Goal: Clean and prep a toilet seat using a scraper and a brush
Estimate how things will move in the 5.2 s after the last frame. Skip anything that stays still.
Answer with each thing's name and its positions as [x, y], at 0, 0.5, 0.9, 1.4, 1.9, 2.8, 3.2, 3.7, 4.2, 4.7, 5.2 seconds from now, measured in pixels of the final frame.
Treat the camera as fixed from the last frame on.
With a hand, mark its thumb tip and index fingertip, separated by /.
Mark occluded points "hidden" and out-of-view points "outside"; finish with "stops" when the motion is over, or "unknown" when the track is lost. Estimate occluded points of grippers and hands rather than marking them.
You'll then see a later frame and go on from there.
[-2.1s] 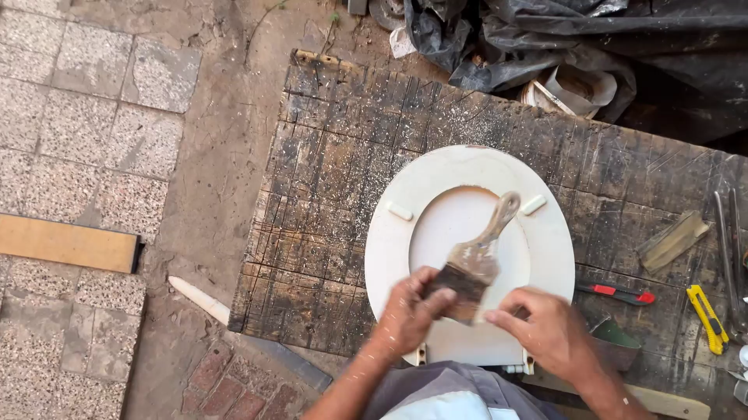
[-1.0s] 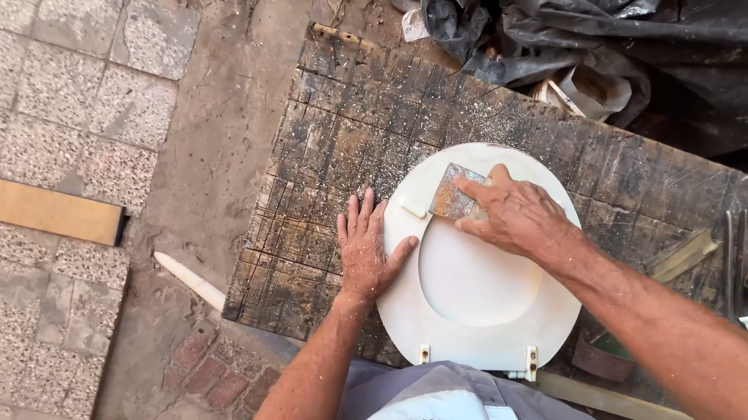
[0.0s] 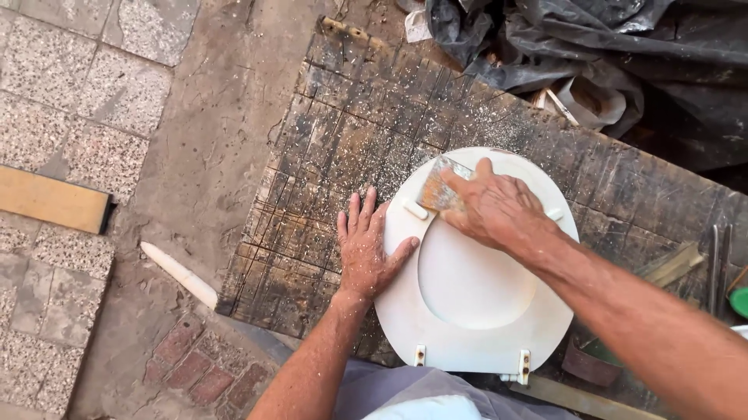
wide metal scraper with wooden handle: [475, 198] [508, 278] [630, 261] [623, 177] [575, 188] [571, 190] [594, 194] [553, 171] [621, 293] [568, 287] [563, 282]
left hand: [417, 241]/[389, 205] [412, 246]/[385, 209] [429, 259]/[384, 203] [418, 251]/[385, 208] [420, 249]/[384, 205] [419, 250]/[385, 205] [420, 249]/[386, 204] [421, 250]/[386, 204] [421, 249]/[386, 204] [429, 236]/[403, 175] [426, 238]/[407, 175]
right hand: [446, 212]/[446, 175] [481, 292]/[487, 234] [596, 294]/[617, 236] [581, 202]/[597, 158] [542, 225]/[543, 184] [524, 210]/[549, 173] [545, 210]/[572, 171] [511, 179]/[544, 141] [584, 303]/[608, 243] [544, 295]/[550, 240] [537, 292]/[542, 239]

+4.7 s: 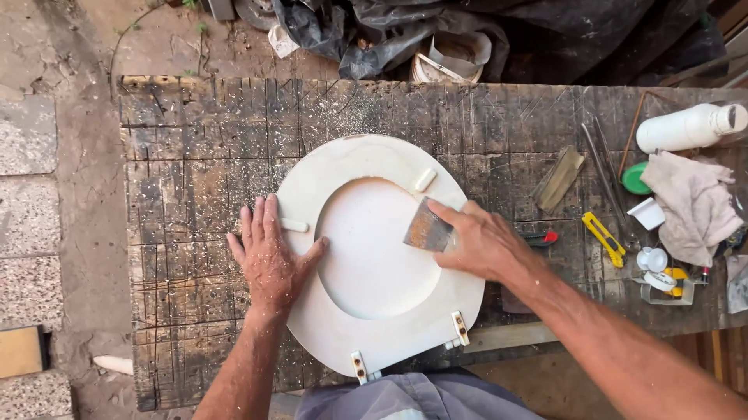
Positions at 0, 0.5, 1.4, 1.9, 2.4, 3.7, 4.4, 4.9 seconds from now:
wide metal scraper with wooden handle: [460, 238] [453, 235] [458, 228] [457, 230] [455, 226] [442, 235] [448, 239] [439, 228]
right hand: [441, 255]/[430, 200] [433, 256]/[424, 202] [436, 249]/[423, 196] [441, 247]/[425, 193] [441, 244]/[425, 193] [413, 250]/[422, 198] [421, 255]/[426, 205] [411, 247]/[414, 193]

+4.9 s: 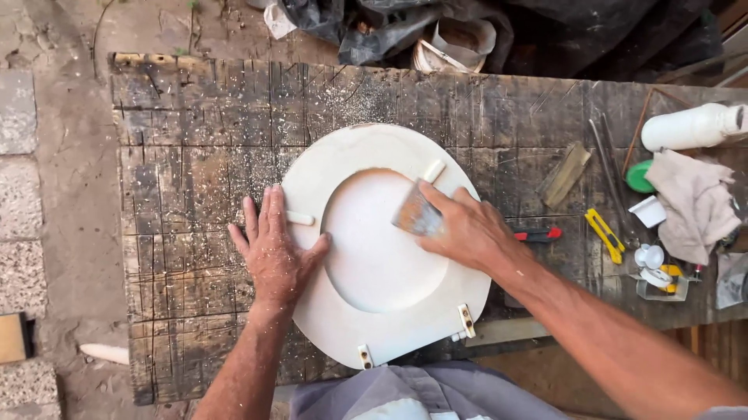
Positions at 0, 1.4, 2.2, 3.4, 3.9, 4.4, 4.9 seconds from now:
wide metal scraper with wooden handle: [448, 225] [497, 239] [479, 218] [497, 205] [487, 227] [520, 240] [474, 270]
white toilet seat with lid: [386, 245] [385, 246] [386, 249] [384, 247] [383, 247] [368, 251] [316, 236]
left hand: [325, 240]/[278, 188] [326, 243]/[278, 189] [325, 242]/[278, 191] [322, 241]/[277, 191] [323, 241]/[278, 192] [311, 232]/[279, 166] [295, 185]/[268, 125]
right hand: [418, 244]/[422, 188] [470, 256]/[473, 207] [453, 239]/[444, 193] [487, 188]/[485, 178] [474, 220]/[476, 220] [493, 267]/[510, 196] [470, 302]/[447, 227]

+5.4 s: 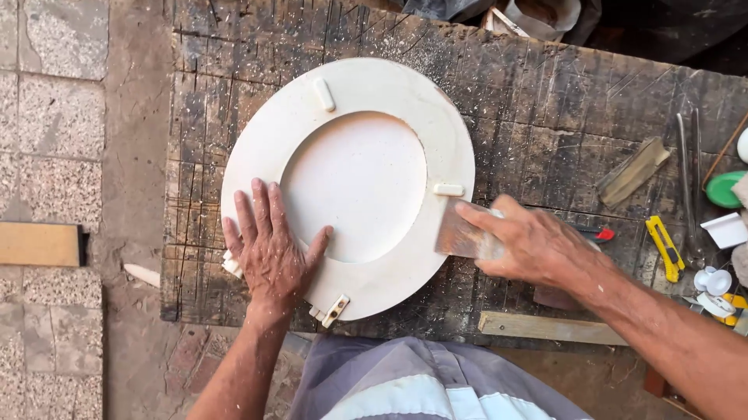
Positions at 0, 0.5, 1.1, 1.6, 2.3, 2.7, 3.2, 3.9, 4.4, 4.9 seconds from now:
wide metal scraper with wooden handle: [498, 237] [500, 235] [496, 241] [435, 255] [429, 243] [428, 242] [436, 260] [492, 240] [475, 232] [506, 245]
right hand: [481, 262]/[462, 206] [491, 253]/[455, 205] [487, 263]/[462, 208] [412, 270]/[429, 210] [406, 251]/[432, 192] [402, 251]/[431, 196] [415, 286]/[423, 217] [486, 256]/[449, 212] [473, 250]/[430, 207] [504, 265]/[461, 218]

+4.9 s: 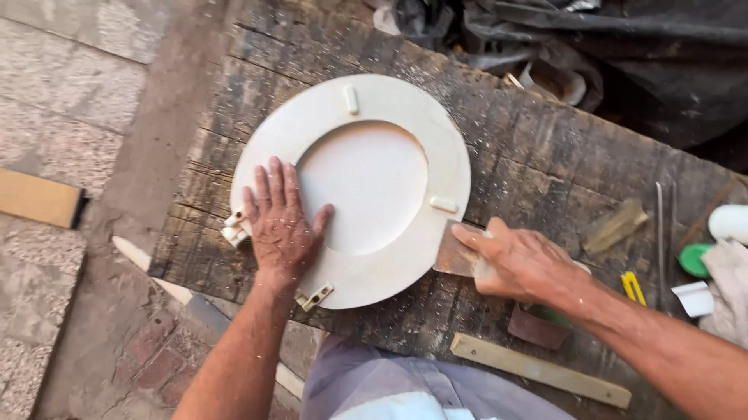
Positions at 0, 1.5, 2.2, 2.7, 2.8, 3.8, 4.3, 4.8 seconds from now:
wide metal scraper with wooden handle: [491, 259] [464, 251] [468, 248] [436, 252] [436, 255] [422, 250] [410, 250] [438, 292]
right hand: [486, 277]/[453, 229] [460, 272]/[438, 219] [461, 269]/[439, 218] [414, 266]/[432, 211] [413, 267]/[433, 213] [390, 259]/[427, 213] [376, 253]/[419, 216] [411, 308]/[435, 253]

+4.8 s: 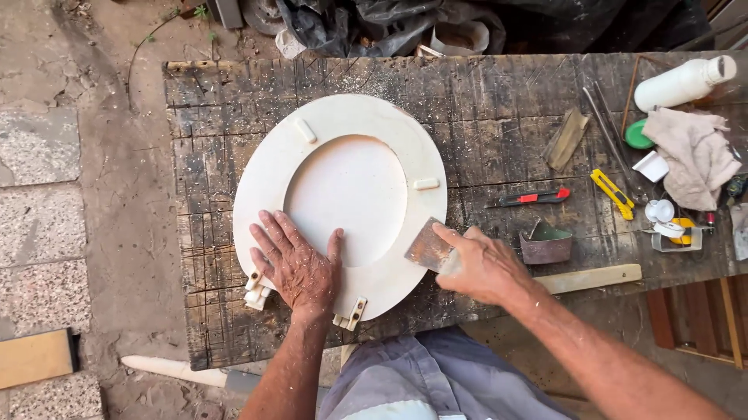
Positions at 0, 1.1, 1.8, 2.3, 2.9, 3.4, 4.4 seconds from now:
wide metal scraper with wooden handle: [457, 260] [475, 259] [504, 215] [491, 170] [472, 178] [477, 171] [500, 182]
left hand: [340, 234]/[277, 212] [415, 271]/[371, 216] [460, 252]/[454, 261] [333, 230]/[264, 211] [359, 282]/[264, 214] stops
right hand: [442, 284]/[439, 229] [475, 283]/[450, 245] [518, 265]/[476, 229] [455, 204]/[457, 177] [446, 207]/[446, 196] [449, 220]/[453, 209] [468, 197]/[473, 205]

